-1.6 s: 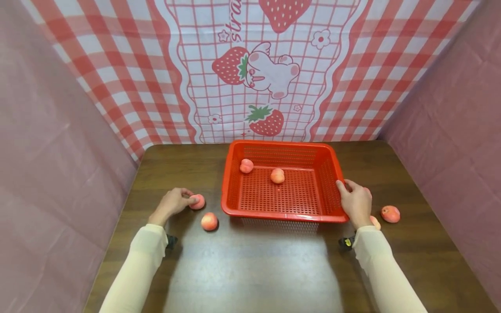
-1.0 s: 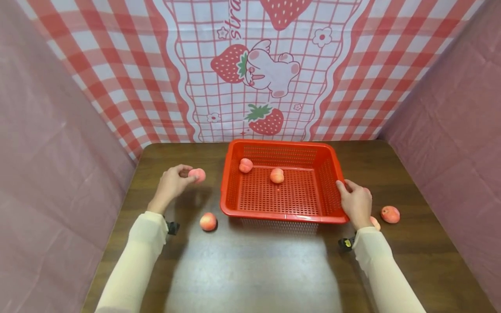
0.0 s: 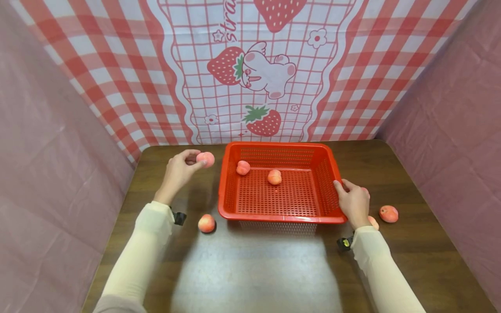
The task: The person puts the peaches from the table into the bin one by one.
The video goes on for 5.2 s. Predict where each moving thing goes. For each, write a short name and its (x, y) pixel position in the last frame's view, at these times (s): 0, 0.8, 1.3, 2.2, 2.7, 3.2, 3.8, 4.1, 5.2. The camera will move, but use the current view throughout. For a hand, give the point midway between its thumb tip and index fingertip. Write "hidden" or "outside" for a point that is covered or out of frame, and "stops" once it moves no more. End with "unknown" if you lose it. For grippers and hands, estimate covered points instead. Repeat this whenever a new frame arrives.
pink peach: (205, 160) (220, 156) (226, 155) (249, 199) stops
left hand: (209, 157) (223, 153) (228, 152) (233, 167) (232, 166) (220, 170) (215, 182) (214, 189) (207, 218)

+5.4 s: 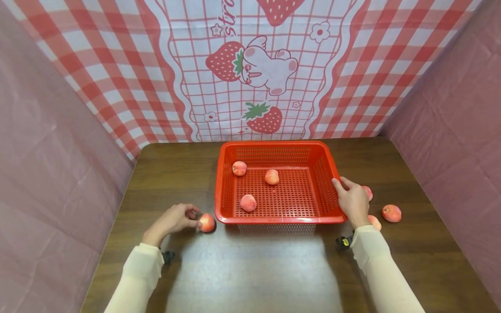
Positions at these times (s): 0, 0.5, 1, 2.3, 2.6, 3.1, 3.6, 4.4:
yellow-red peach: (207, 223) (210, 223) (213, 223) (214, 222) (211, 218) (201, 197) (195, 176) (201, 151)
left hand: (207, 219) (213, 220) (218, 220) (219, 220) (217, 216) (206, 195) (202, 172) (208, 148)

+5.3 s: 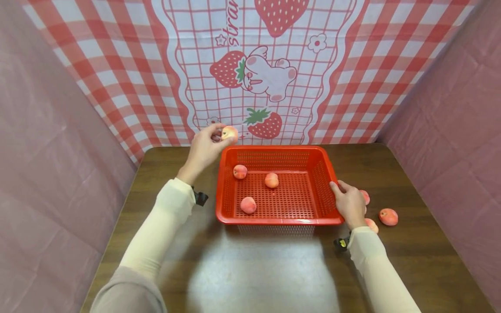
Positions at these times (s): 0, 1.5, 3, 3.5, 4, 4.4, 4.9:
yellow-red peach: (229, 135) (259, 152) (256, 171) stops
left hand: (236, 132) (265, 151) (263, 171) stops

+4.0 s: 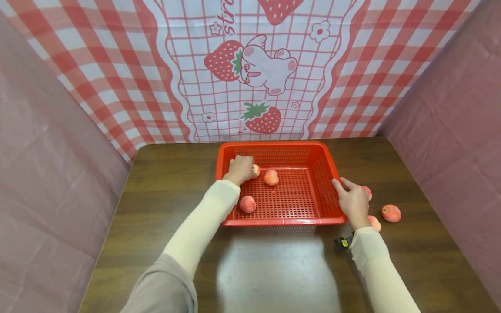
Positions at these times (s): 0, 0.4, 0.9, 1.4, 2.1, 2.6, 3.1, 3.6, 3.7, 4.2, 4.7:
left hand: (258, 170) (259, 170) (261, 169) (261, 169) (263, 168) (264, 164) (261, 164) (264, 162) (264, 161) (263, 160) (259, 162)

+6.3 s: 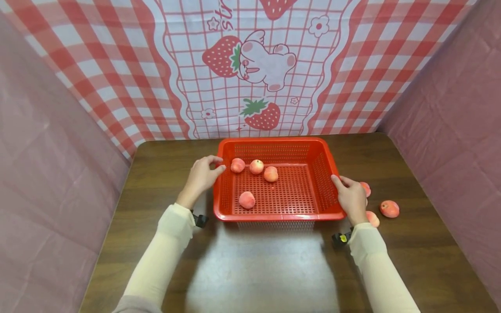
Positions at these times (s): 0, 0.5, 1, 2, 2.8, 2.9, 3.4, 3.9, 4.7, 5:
yellow-red peach: (373, 219) (373, 219) (373, 219) (373, 219) (373, 219) (373, 219) (373, 219) (373, 219) (373, 219) (363, 215)
right hand: (340, 174) (339, 174) (339, 174) (339, 174) (338, 177) (339, 177) (354, 184) (367, 192) (370, 209) (365, 208)

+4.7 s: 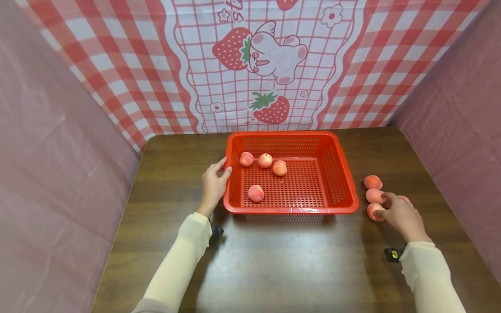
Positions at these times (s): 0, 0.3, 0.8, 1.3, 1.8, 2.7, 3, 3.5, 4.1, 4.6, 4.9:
yellow-red peach: (376, 212) (375, 211) (371, 210) (373, 208) (374, 199) (378, 193) (381, 190) (381, 190) (373, 197) (376, 184) (378, 170)
right hand: (381, 205) (376, 203) (367, 207) (367, 206) (368, 197) (375, 188) (378, 185) (379, 183) (373, 190) (374, 179) (376, 165)

